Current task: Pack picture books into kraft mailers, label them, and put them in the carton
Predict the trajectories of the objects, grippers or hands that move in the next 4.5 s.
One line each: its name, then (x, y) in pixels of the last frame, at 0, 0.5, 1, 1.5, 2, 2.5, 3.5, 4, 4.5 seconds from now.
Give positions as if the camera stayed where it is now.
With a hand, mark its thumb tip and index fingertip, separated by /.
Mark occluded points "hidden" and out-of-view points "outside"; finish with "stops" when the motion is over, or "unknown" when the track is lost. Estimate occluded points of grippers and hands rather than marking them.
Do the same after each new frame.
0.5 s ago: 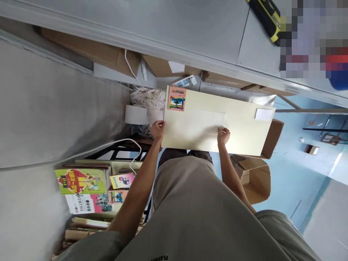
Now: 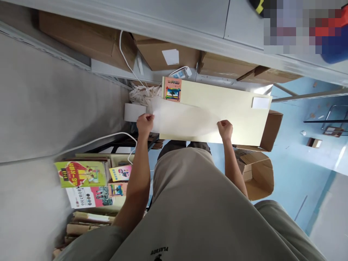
small pink picture book: (172, 90) (172, 90) (172, 90) (172, 90) (172, 90) (172, 90) (213, 106) (234, 122) (233, 123)
white foam wrapping sheet: (185, 122) (211, 116) (212, 120) (207, 120) (207, 122) (207, 122) (207, 122) (207, 122) (211, 118)
left hand: (153, 116)/(153, 117) (172, 115)/(171, 115) (198, 120)/(196, 117) (207, 127)/(198, 115) (194, 126)/(192, 121) (178, 108)/(175, 108) (209, 112)/(203, 115) (229, 126)/(226, 128) (227, 127)/(226, 128)
right hand: (218, 123)/(218, 124) (261, 124)/(262, 127) (254, 123)/(251, 123) (235, 129)/(235, 125) (217, 122)/(217, 125) (194, 122)/(198, 129) (198, 118)/(199, 124) (239, 123)/(237, 127) (247, 127)/(244, 128)

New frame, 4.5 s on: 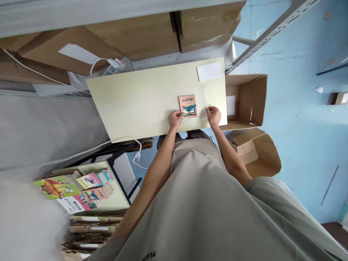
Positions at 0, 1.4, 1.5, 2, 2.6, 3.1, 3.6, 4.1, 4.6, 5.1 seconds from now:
small pink picture book: (188, 107) (186, 105) (186, 106) (188, 107) (186, 104) (183, 105) (174, 109) (171, 111) stops
white foam wrapping sheet: (174, 107) (186, 100) (187, 100) (189, 103) (187, 100) (184, 104) (175, 108) (171, 108) stops
left hand: (184, 113)/(183, 114) (182, 111)/(181, 113) (182, 111)/(181, 112) (183, 110)/(182, 111) (195, 109)/(187, 106) (185, 111)/(185, 111) (175, 120)/(173, 121) (172, 122)/(173, 127) (162, 118)/(164, 109) (120, 67)/(123, 55)
right hand: (208, 107)/(208, 108) (184, 114)/(185, 116) (188, 110)/(187, 111) (190, 96)/(193, 100) (187, 100)/(186, 96) (184, 104)/(182, 100) (167, 100)/(171, 96) (166, 96)/(170, 95) (172, 100)/(169, 93) (136, 73)/(129, 61)

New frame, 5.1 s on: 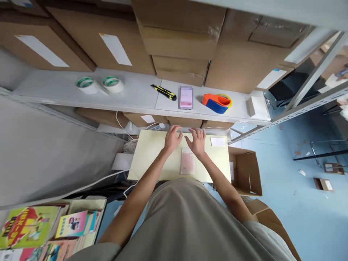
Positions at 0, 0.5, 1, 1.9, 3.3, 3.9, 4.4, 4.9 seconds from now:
black and yellow utility knife: (165, 92) (160, 91) (165, 102) (187, 159) (184, 161) (181, 168) (182, 177) (183, 180)
left hand: (180, 132)/(183, 128) (151, 101)/(154, 95) (162, 140)/(166, 136) (179, 162)/(182, 153) (181, 163)/(183, 151) unknown
right hand: (188, 136)/(185, 131) (161, 94)/(162, 89) (165, 108)/(166, 103) (185, 163)/(188, 158) (184, 167)/(186, 159) (182, 173)/(184, 166) (182, 184)/(185, 175) (183, 187)/(187, 176)

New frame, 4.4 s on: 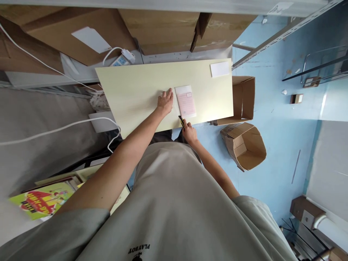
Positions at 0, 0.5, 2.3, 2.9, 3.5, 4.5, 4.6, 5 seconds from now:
small pink picture book: (186, 104) (186, 104) (190, 104) (209, 83) (217, 70) (226, 79) (224, 79) (216, 70)
white foam wrapping sheet: (185, 102) (185, 102) (189, 102) (206, 79) (212, 66) (221, 73) (219, 75) (213, 62)
black and yellow utility knife: (182, 122) (185, 124) outside stops
left hand: (177, 108)/(174, 91) (176, 106)/(173, 90) (187, 110)/(185, 105) (202, 82)/(195, 88) (207, 66)/(196, 75) (217, 71)/(197, 70) (212, 72)/(194, 74) (211, 80)/(204, 74)
right hand: (184, 128)/(184, 119) (187, 130)/(188, 120) (194, 100)/(193, 101) (220, 78)/(215, 78) (232, 60)/(220, 57) (242, 64)/(227, 70) (237, 66)/(225, 70) (224, 67)/(214, 76)

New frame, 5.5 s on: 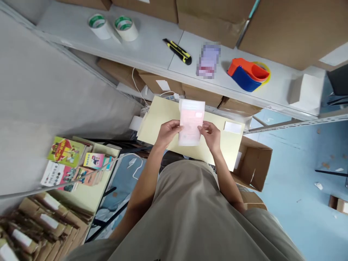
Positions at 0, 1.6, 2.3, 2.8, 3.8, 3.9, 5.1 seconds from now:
small pink picture book: (191, 125) (158, 114) stops
white foam wrapping sheet: (191, 123) (158, 112) stops
kraft mailer box with white labels: (54, 204) (54, 204) (54, 204) (32, 217) outside (3, 216) (183, 128)
left hand: (185, 127)/(182, 125) (149, 116)/(151, 115) (56, 198)/(65, 192) unknown
right hand: (198, 125)/(201, 123) (162, 117)/(162, 115) (89, 181)/(90, 178) (30, 258)/(41, 249) outside outside (199, 135)/(203, 134)

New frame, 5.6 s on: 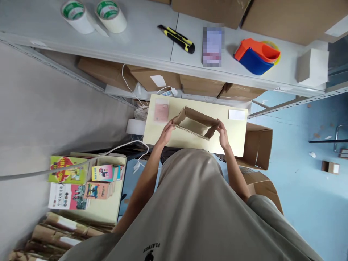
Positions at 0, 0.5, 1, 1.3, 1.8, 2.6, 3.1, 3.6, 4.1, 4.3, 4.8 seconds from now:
left hand: (175, 127)/(179, 119) (183, 126)/(180, 120) (181, 132)/(181, 127) (183, 132)/(182, 128) (181, 131)/(179, 117) (183, 129)/(185, 125) (183, 130)/(186, 123) (184, 129)/(184, 126) (183, 127)/(183, 125) stops
right hand: (217, 126)/(214, 121) (214, 127)/(212, 123) (213, 127)/(212, 126) (212, 131)/(210, 125) (210, 129)/(216, 116) (213, 131)/(213, 128) stops

